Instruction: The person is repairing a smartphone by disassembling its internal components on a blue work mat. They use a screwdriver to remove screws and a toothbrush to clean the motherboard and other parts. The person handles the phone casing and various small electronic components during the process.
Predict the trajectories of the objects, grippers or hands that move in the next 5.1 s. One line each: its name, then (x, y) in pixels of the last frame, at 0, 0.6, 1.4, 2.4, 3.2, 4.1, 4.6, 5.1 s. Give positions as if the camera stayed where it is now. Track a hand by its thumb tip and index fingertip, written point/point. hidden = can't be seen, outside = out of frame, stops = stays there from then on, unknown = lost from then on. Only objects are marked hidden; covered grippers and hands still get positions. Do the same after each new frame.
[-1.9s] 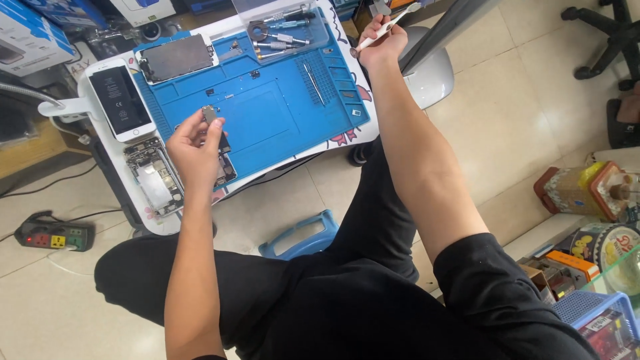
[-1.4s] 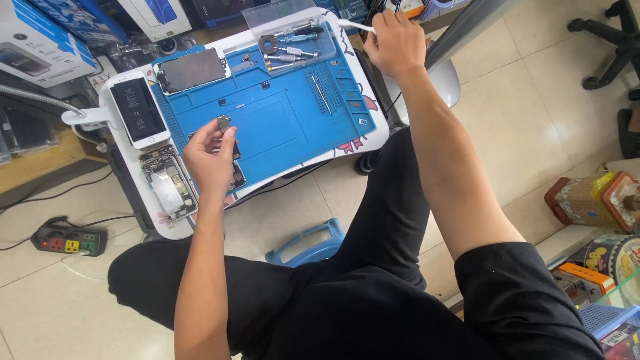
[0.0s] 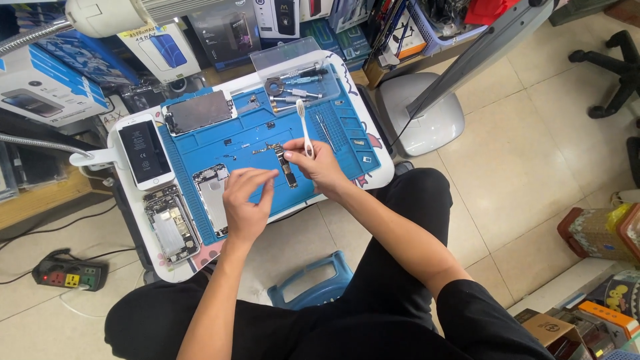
white toothbrush: (306, 136) (291, 159) (286, 164) (265, 152) (285, 154) (261, 130) (300, 112) (284, 127)
phone motherboard: (285, 164) (268, 179) (262, 180) (251, 193) (265, 175) (258, 166) (254, 164) (274, 165)
left hand: (271, 178)/(280, 173) (257, 170)/(262, 161) (272, 179)/(264, 160) (257, 196)/(245, 171) (274, 174)/(266, 156) (268, 168)/(258, 149) (262, 165)/(252, 141) (280, 173)/(270, 153)
right hand: (284, 156)/(285, 149) (287, 166)/(285, 159) (287, 161)/(283, 165) (267, 149)/(263, 152) (290, 157)/(288, 155) (265, 129)/(261, 130) (281, 131)/(278, 124) (274, 154)/(271, 147)

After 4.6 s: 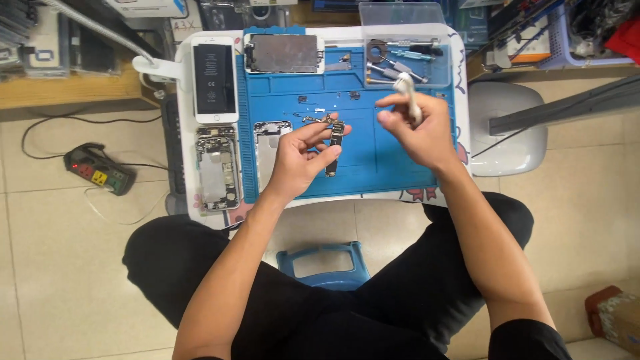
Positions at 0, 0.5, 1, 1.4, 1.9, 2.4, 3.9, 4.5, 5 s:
white toothbrush: (412, 102) (382, 112) (379, 95) (371, 104) (372, 105) (366, 108) (311, 104) (244, 73) (239, 105)
phone motherboard: (335, 143) (352, 151) (370, 133) (369, 133) (370, 133) (369, 133) hidden (370, 137) (370, 137)
left hand: (344, 148)/(340, 116) (358, 162)/(351, 134) (360, 180)/(364, 161) (362, 192)/(369, 167) (368, 196)/(368, 161) (369, 194)/(369, 157) (271, 159)/(261, 148) (304, 188)/(284, 160) (309, 186)/(291, 155)
right hand: (379, 115)/(378, 106) (359, 139)/(358, 130) (372, 112)/(372, 113) (371, 113)/(371, 114) (375, 116)/(371, 112) (372, 117)/(368, 113) (304, 117)/(303, 104) (236, 79)/(240, 70) (294, 75)/(297, 75)

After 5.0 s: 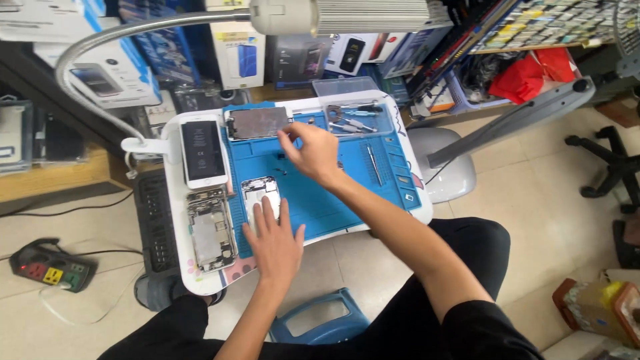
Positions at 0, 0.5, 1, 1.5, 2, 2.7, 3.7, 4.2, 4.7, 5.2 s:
empty silver phone casing: (262, 202) (262, 202) (262, 202) (262, 202) (262, 202) (277, 206) (319, 205) (329, 211) (327, 209) (317, 216)
silver precision screwdriver: (357, 124) (357, 124) (357, 124) (357, 124) (360, 124) (384, 149) (388, 154) (383, 152) (381, 154) (341, 168)
left hand: (303, 227)/(283, 202) (290, 218)/(289, 192) (292, 219)/(285, 197) (296, 220)/(288, 201) (299, 220)/(290, 204) (297, 227)/(289, 211) (339, 225)/(333, 208) (332, 213)/(323, 199) (341, 226)/(319, 187) (330, 238)/(304, 190)
right hand: (281, 134)/(282, 134) (426, 126)/(424, 136) (372, 160)/(380, 163) (370, 131)/(386, 144) (364, 125)/(365, 120) (378, 152)/(380, 150) (379, 157)/(380, 154) (382, 156)/(380, 156) (372, 161)/(373, 158) (329, 172)/(329, 168)

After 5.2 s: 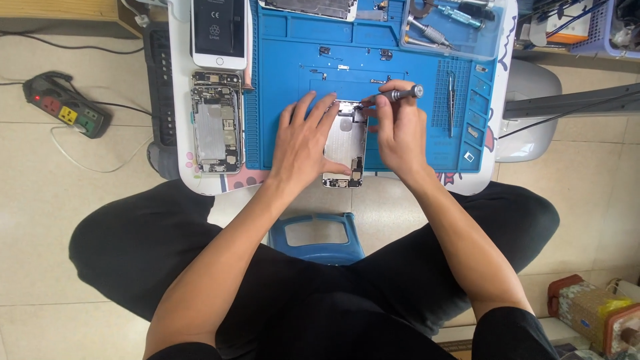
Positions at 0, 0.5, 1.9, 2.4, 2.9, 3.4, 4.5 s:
empty silver phone casing: (344, 144) (344, 145) (354, 152) (354, 151) (350, 150) stops
silver precision screwdriver: (398, 95) (388, 92) (393, 91) (407, 91) (389, 102) (385, 103) (374, 105)
left hand: (350, 176)/(338, 107) (346, 177)/(346, 107) (349, 178)/(358, 118) (351, 177)/(356, 118) (354, 176)/(352, 114) stops
right hand: (380, 96)/(381, 90) (372, 96)/(372, 90) (378, 93)/(379, 83) (390, 97)/(392, 89) (375, 105)/(376, 99) (371, 108)/(371, 102) (359, 111)/(375, 85)

